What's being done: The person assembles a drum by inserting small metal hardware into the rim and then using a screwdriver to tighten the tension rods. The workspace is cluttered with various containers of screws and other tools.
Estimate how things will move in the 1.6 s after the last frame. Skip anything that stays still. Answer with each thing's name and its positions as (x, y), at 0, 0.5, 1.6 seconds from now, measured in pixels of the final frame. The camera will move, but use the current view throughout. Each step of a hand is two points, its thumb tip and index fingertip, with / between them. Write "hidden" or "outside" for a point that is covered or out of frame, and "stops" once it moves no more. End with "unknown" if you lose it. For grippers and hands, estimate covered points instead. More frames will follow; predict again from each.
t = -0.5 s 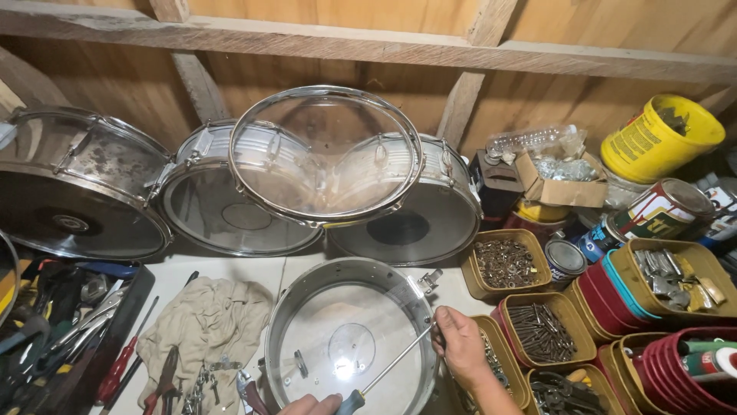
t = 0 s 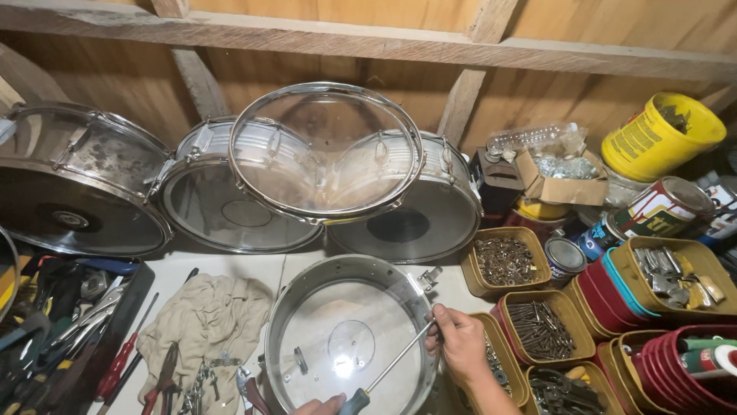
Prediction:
screwdriver with black and yellow handle: (388, 368) (378, 369) (344, 387)
right hand: (436, 310)/(427, 320) (428, 310)/(420, 318) (402, 325)/(398, 330)

